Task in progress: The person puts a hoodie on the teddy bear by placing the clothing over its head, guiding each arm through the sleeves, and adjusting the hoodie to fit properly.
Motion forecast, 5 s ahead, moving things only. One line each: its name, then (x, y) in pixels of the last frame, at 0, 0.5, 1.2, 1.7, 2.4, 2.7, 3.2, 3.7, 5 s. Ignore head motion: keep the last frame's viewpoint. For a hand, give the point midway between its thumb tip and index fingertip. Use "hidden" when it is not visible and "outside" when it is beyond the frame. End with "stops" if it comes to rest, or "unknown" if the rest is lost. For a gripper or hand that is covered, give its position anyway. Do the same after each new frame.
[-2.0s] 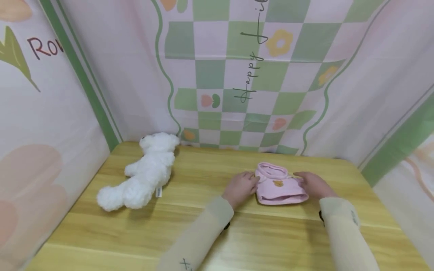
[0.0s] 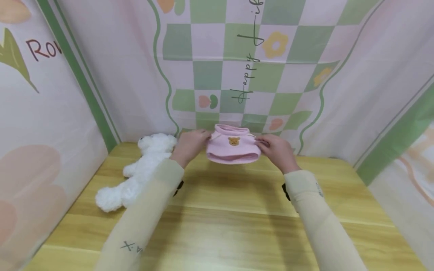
pink doll hoodie: (233, 145) (199, 138) (152, 145) (142, 156) (147, 159) (148, 159) (156, 157) (177, 159) (226, 166)
white teddy bear: (143, 170) (143, 170) (143, 170) (143, 170) (141, 178) (141, 178) (149, 176) (170, 178) (221, 183)
left hand: (219, 139) (183, 133) (135, 137) (127, 150) (141, 160) (144, 161) (152, 156) (173, 163) (220, 176)
right hand: (264, 142) (232, 135) (184, 144) (173, 152) (172, 158) (172, 159) (180, 160) (201, 160) (251, 164)

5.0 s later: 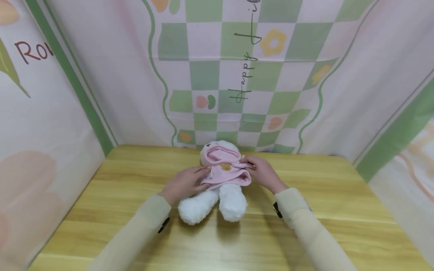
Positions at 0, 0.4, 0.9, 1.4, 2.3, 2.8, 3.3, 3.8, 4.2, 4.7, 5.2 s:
pink doll hoodie: (225, 167) (233, 168) (231, 165) (221, 155) (218, 165) (227, 165) (238, 171) (234, 172) (234, 169) (235, 160) (235, 151)
white teddy bear: (221, 185) (227, 186) (228, 186) (223, 183) (223, 186) (227, 186) (238, 193) (236, 195) (237, 190) stops
left hand: (220, 178) (227, 178) (224, 171) (207, 156) (213, 177) (220, 178) (229, 185) (226, 184) (223, 178) (222, 162) (223, 147)
right hand: (251, 165) (259, 168) (259, 163) (248, 149) (245, 162) (255, 165) (266, 169) (262, 175) (262, 175) (266, 158) (264, 146)

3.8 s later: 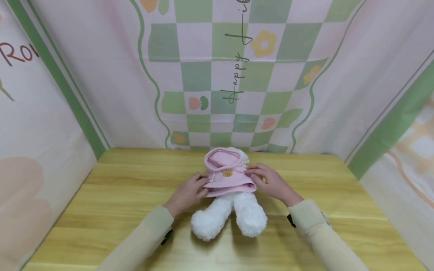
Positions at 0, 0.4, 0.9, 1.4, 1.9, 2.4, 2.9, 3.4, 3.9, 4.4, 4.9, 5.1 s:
pink doll hoodie: (228, 172) (227, 170) (229, 161) (228, 152) (226, 143) (222, 127) (223, 139) (224, 154) (226, 158) (228, 157) (229, 140) (227, 139)
left hand: (220, 185) (217, 179) (216, 163) (216, 148) (215, 138) (212, 120) (216, 137) (223, 153) (227, 162) (224, 154) (224, 140) (219, 140)
right hand: (256, 175) (256, 176) (259, 158) (257, 147) (251, 142) (244, 125) (247, 138) (247, 155) (250, 162) (253, 158) (252, 137) (250, 138)

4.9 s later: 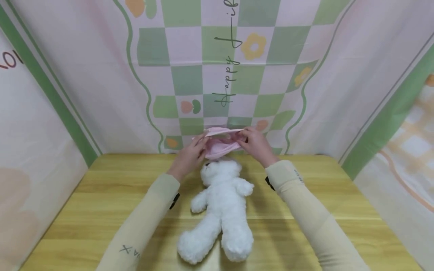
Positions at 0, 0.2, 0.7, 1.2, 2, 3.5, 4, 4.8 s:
pink doll hoodie: (222, 143) (220, 142) (220, 148) (221, 148) (220, 150) (218, 154) (218, 155) (225, 153)
white teddy bear: (222, 202) (222, 202) (222, 202) (222, 202) (222, 202) (221, 200) (224, 202) (233, 197)
left hand: (218, 143) (212, 143) (207, 151) (209, 150) (209, 156) (214, 168) (220, 173) (225, 173)
right hand: (246, 139) (243, 141) (241, 150) (242, 150) (245, 155) (244, 164) (242, 166) (251, 170)

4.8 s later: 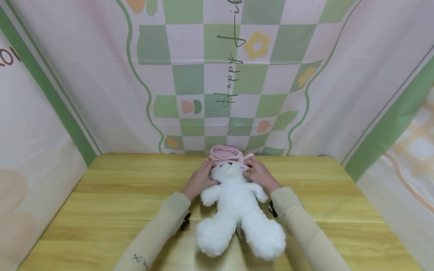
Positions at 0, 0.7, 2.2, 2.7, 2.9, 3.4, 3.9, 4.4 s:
right hand: (253, 172) (251, 168) (244, 171) (246, 174) (247, 174) (249, 174) (251, 174) (246, 173)

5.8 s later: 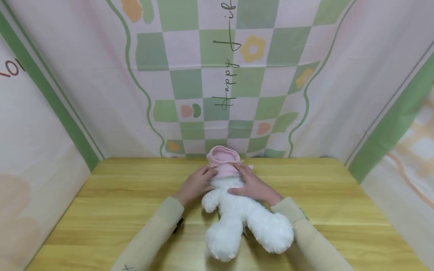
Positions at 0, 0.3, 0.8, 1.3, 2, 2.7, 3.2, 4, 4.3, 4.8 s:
pink doll hoodie: (226, 163) (225, 166) (226, 168) (225, 167) (226, 166) (224, 167) (223, 170) (219, 172) stops
white teddy bear: (236, 203) (236, 205) (234, 205) (234, 204) (235, 204) (233, 205) (232, 207) (228, 208) stops
left hand: (225, 179) (227, 179) (225, 181) (229, 177) (228, 185) (226, 196) (226, 197) (218, 200) (217, 200) (215, 201)
right hand: (240, 176) (238, 177) (239, 179) (237, 180) (249, 181) (255, 189) stops

